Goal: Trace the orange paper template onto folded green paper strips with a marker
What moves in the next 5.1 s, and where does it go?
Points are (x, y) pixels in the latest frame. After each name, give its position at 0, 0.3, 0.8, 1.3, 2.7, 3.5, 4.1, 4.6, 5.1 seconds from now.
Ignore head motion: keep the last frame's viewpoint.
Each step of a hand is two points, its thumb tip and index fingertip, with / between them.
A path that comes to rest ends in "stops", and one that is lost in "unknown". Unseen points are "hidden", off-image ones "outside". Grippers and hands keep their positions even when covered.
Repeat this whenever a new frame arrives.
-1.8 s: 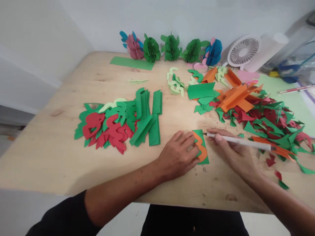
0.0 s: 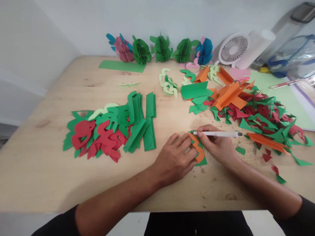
white marker pen: (217, 134) (217, 133) (215, 131) (215, 132) (215, 135) (218, 140) (223, 145) (227, 150) (228, 153)
left hand: (196, 160)/(193, 154) (196, 160)/(193, 154) (196, 159)/(193, 154) (196, 160)/(193, 153) (196, 160)/(194, 152) (197, 161)/(198, 147) stops
right hand: (199, 132)/(197, 135) (198, 131)/(196, 134) (196, 130)/(195, 133) (197, 131)/(196, 134) (198, 134)/(196, 135) (200, 137)/(198, 138) (204, 142)/(202, 142) (206, 146)/(204, 145) (207, 147)/(205, 146)

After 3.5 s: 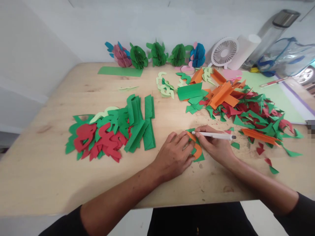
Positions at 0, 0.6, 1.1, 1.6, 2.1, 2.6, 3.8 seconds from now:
white marker pen: (213, 135) (218, 140) (221, 145) (222, 147) (222, 150) (222, 152) (228, 152)
right hand: (196, 134)/(194, 135) (200, 138)/(198, 139) (203, 141)/(200, 141) (203, 143)/(201, 142) (204, 145)/(202, 146) (204, 146)/(202, 148) (207, 148)/(205, 149)

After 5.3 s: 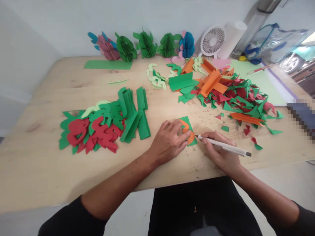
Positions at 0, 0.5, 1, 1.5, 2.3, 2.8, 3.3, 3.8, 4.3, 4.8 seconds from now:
white marker pen: (223, 146) (217, 145) (215, 147) (216, 147) (220, 144) (222, 142) (222, 140) (221, 139) stops
right hand: (203, 140)/(200, 140) (197, 144)/(195, 145) (195, 146)/(193, 148) (196, 145)/(195, 147) (200, 141)/(199, 143) (202, 139)/(200, 142) (203, 137)/(201, 139) stops

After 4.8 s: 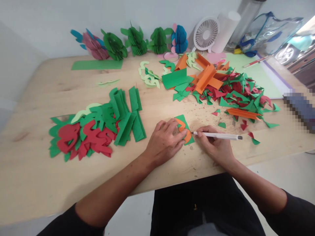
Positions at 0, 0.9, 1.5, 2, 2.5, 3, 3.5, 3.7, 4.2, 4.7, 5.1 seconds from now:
white marker pen: (217, 135) (215, 134) (217, 136) (220, 137) (212, 145) (210, 147) (210, 147) (209, 147) (209, 148) (202, 155) (217, 136)
right hand: (198, 133)/(197, 136) (196, 132)/(195, 134) (198, 133)/(197, 136) (200, 135)/(198, 137) (196, 138)/(189, 133) (195, 138)/(189, 133) (195, 139)/(189, 134) (195, 139)/(189, 134) (195, 139)/(188, 134) (191, 143)/(186, 135) (199, 132)/(194, 129)

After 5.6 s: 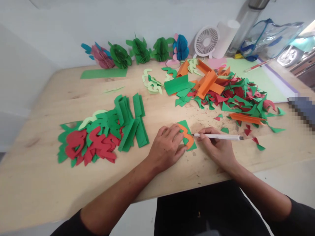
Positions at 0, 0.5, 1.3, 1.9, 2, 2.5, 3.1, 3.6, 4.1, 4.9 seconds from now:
white marker pen: (218, 136) (213, 135) (216, 138) (220, 142) (221, 144) (217, 154) (214, 154) (216, 153) (218, 150) (221, 145)
right hand: (199, 135)/(198, 135) (196, 134)/(194, 136) (199, 136)/(197, 138) (201, 140)/(199, 141) (202, 141)/(200, 142) (198, 153)/(195, 153) (197, 153)/(193, 154) (197, 151)/(195, 153) (200, 149)/(198, 151) (203, 143)/(201, 147)

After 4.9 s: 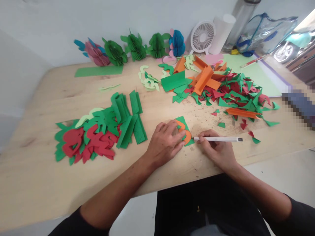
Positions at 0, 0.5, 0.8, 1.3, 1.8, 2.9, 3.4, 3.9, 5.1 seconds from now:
white marker pen: (218, 139) (217, 136) (220, 136) (219, 136) (219, 137) (219, 138) (203, 148) stops
left hand: (183, 141)/(185, 135) (183, 141)/(184, 135) (183, 141)/(185, 134) (180, 136)/(181, 135) (179, 137)/(180, 134) (179, 148)/(184, 136) (179, 148)/(184, 136) (172, 135)/(175, 131) (177, 158)/(184, 140)
right hand: (200, 138)/(198, 141) (199, 134)/(198, 136) (203, 131)/(199, 129) (206, 131)/(200, 128) (206, 132)/(201, 128) (203, 133)/(198, 129) (193, 140)/(184, 133) stops

